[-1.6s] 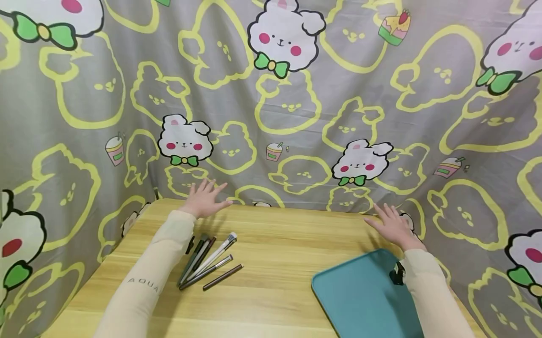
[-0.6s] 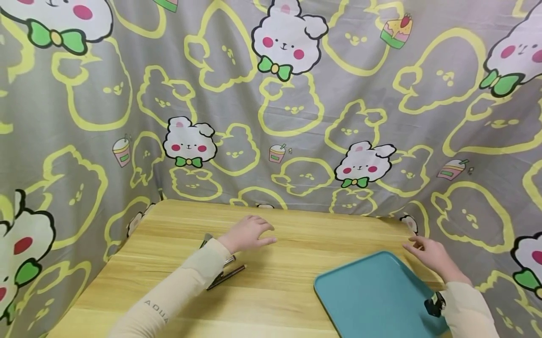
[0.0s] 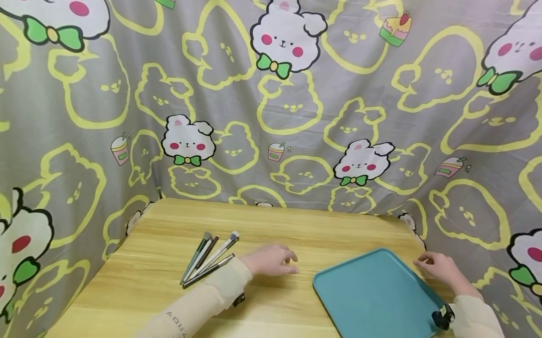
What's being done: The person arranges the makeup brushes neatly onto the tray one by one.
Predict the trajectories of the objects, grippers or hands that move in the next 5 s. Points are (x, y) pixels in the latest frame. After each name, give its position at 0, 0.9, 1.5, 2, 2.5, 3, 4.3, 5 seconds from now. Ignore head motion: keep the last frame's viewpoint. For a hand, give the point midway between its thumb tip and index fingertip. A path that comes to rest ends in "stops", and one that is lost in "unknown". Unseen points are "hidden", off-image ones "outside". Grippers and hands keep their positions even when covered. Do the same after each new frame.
teal tray: (377, 300) (379, 299) (380, 299) (370, 295) (349, 287) (334, 282) (302, 270) (302, 270)
left hand: (298, 269) (314, 288) (313, 284) (303, 277) (287, 264) (275, 256) (255, 239) (243, 235)
right hand: (420, 264) (427, 287) (428, 286) (421, 285) (401, 284) (388, 284) (356, 284) (357, 284)

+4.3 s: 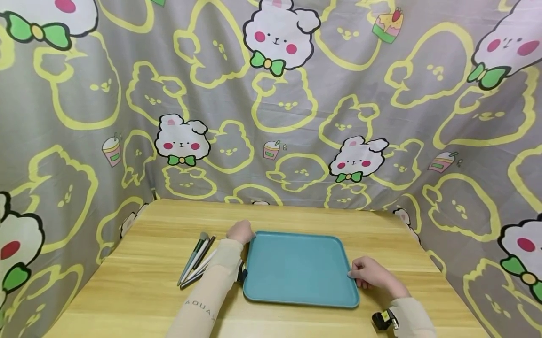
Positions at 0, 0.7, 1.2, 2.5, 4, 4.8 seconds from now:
short dark brown makeup brush: (222, 276) (222, 276) (222, 276) (226, 277) (228, 272) (249, 259)
left hand: (252, 238) (240, 234) (231, 254) (231, 274) (235, 263) (254, 251)

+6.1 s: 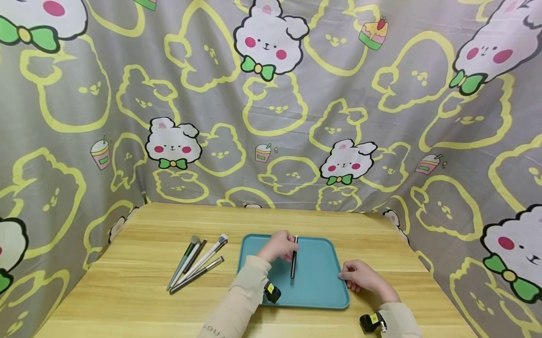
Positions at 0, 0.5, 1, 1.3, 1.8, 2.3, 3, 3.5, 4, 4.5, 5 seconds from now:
short dark brown makeup brush: (294, 258) (310, 263) (322, 267) (327, 269) stops
left hand: (293, 249) (306, 254) (321, 260) (329, 263) stops

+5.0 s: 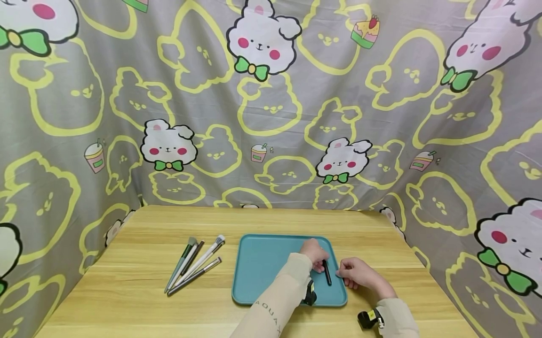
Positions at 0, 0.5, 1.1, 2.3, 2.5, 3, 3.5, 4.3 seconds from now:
left hand: (326, 261) (326, 262) (322, 259) (295, 253) (288, 253) (267, 252) (247, 251) (219, 257)

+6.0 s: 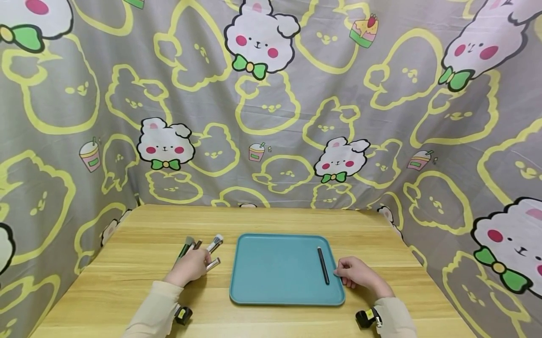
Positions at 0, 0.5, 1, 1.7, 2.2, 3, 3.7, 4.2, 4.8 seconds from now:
long gray makeup brush with silver ferrule: (196, 275) (197, 274) (199, 273) (203, 272) (213, 267) (235, 257) (260, 252) (275, 254) (291, 257)
left hand: (205, 270) (206, 269) (208, 266) (210, 260) (220, 255) (242, 244) (264, 240) (280, 242) (294, 247)

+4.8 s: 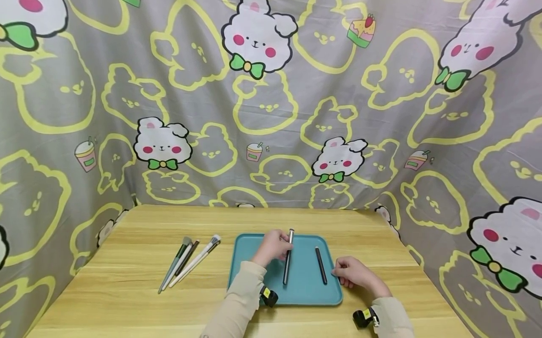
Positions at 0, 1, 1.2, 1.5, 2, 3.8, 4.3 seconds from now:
long gray makeup brush with silver ferrule: (288, 257) (303, 264) (305, 264) (310, 265) stops
left hand: (292, 247) (305, 252) (307, 253) (311, 255) stops

